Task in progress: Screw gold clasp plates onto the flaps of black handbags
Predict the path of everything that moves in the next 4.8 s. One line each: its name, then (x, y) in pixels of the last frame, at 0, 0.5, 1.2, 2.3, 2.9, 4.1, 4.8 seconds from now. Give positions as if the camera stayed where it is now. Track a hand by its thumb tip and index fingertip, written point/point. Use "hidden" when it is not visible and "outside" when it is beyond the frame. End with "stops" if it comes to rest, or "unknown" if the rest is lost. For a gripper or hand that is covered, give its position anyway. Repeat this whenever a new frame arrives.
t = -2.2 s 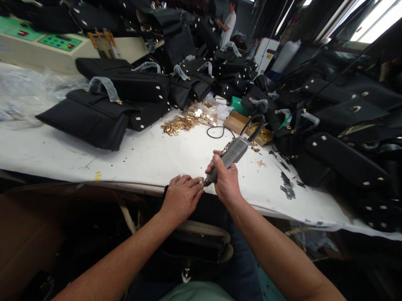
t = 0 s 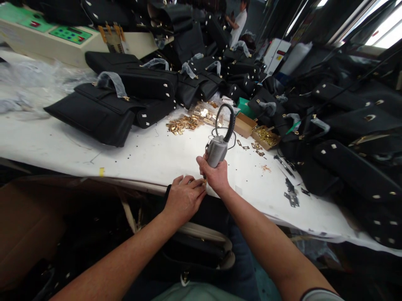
gray corded electric screwdriver: (215, 154) (226, 159) (247, 164) (245, 164) (245, 164) (244, 165) (241, 163)
left hand: (205, 192)/(207, 189) (205, 192)/(208, 189) (207, 192)/(209, 188) (206, 192)/(209, 188) (207, 193)/(209, 187) (206, 192)/(209, 188) (206, 192)/(206, 175)
right hand: (198, 158)/(201, 163) (207, 159)/(207, 160) (231, 159)/(228, 165) (229, 160)/(226, 166) (230, 159)/(227, 165) (228, 160)/(226, 165) (224, 158)/(222, 164)

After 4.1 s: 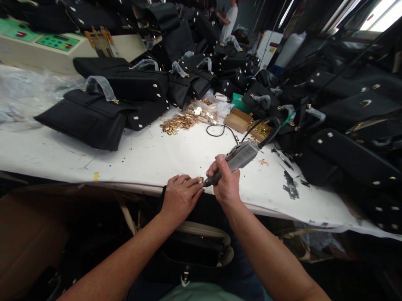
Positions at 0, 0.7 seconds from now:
left hand: (202, 190)/(205, 186) (202, 190)/(201, 173)

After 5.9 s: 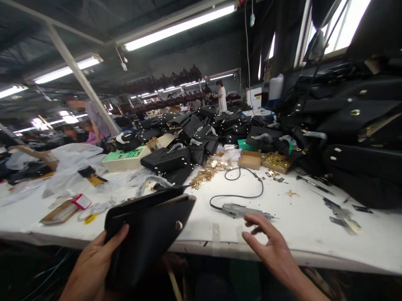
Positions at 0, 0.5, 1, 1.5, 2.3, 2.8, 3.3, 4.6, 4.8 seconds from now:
black handbag with gold clasp: (146, 234) outside outside outside (250, 278) (234, 254) (234, 237) (236, 268) outside
gold clasp plate: hidden hidden hidden hidden hidden hidden hidden (215, 176) (222, 188)
left hand: (133, 227)/(127, 220) (225, 300)/(227, 289) (234, 261)/(233, 240) (240, 252)/(245, 245) (240, 256)/(243, 258) (226, 240)/(230, 242) (229, 234)/(231, 236) (232, 239)/(230, 250) (235, 244)/(235, 256)
right hand: (247, 230)/(245, 216) (261, 264)/(256, 262) (246, 258)/(239, 254) (245, 254)/(243, 250) (296, 248)/(295, 252) (209, 179)/(208, 177) (204, 174)/(206, 174) (216, 178)/(216, 179) (223, 188)/(224, 190)

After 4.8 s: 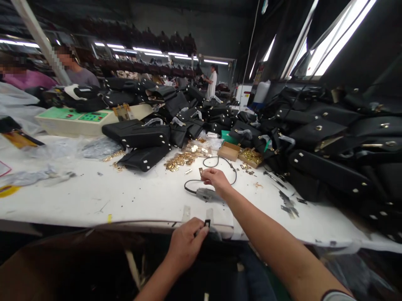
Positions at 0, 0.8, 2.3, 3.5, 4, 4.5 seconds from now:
black handbag with gold clasp: (206, 276) (211, 288) (211, 293) (208, 298) (214, 291) (215, 286)
gold clasp plate: (201, 173) (210, 216) (211, 226) (211, 235) (211, 230) (211, 228)
left hand: (206, 226)/(203, 237) (209, 220)/(208, 222) (209, 233)/(211, 229) (209, 239)/(212, 239) (210, 234)/(212, 232) (212, 231)/(212, 231)
right hand: (203, 173)/(203, 175) (214, 219)/(211, 216) (215, 231)/(209, 227) (213, 238)/(209, 240) (216, 235)/(210, 235) (214, 231)/(212, 235)

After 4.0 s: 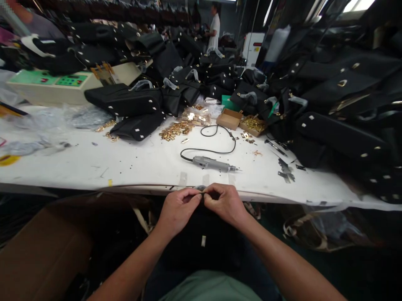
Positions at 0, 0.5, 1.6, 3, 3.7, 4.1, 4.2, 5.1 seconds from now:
black handbag with gold clasp: (202, 238) (204, 235) (204, 234) (208, 232) (208, 228) stops
gold clasp plate: (202, 193) (202, 191) (210, 188) (209, 182) stops
left hand: (201, 196)/(203, 195) (203, 193)/(204, 194) (209, 194)/(211, 197) (210, 194)/(203, 196) (207, 187)/(209, 187) stops
right hand: (207, 197)/(202, 197) (205, 193)/(203, 197) (214, 191)/(212, 192) (211, 181)/(208, 182) (212, 177)/(210, 173) (212, 181)/(210, 177) stops

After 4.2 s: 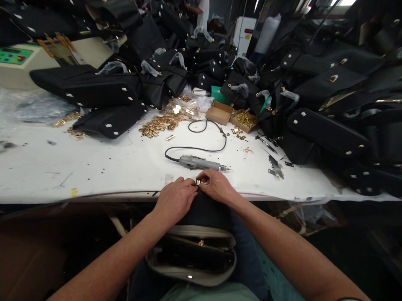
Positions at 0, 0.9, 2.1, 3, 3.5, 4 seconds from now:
black handbag with gold clasp: (197, 234) (197, 236) (203, 210) (203, 217) (196, 234) (195, 235)
gold clasp backing plate: hidden hidden hidden (231, 138) (202, 176) (202, 184)
left hand: (194, 193)/(197, 193) (195, 193)/(197, 193) (193, 191)/(199, 185) (192, 191)/(201, 185) (193, 194)/(200, 187) (193, 193)/(198, 189)
right hand: (201, 184)/(198, 180) (202, 185)/(197, 182) (237, 162)/(233, 161) (233, 139)/(232, 140) (206, 179)/(202, 179) (206, 182)/(200, 178)

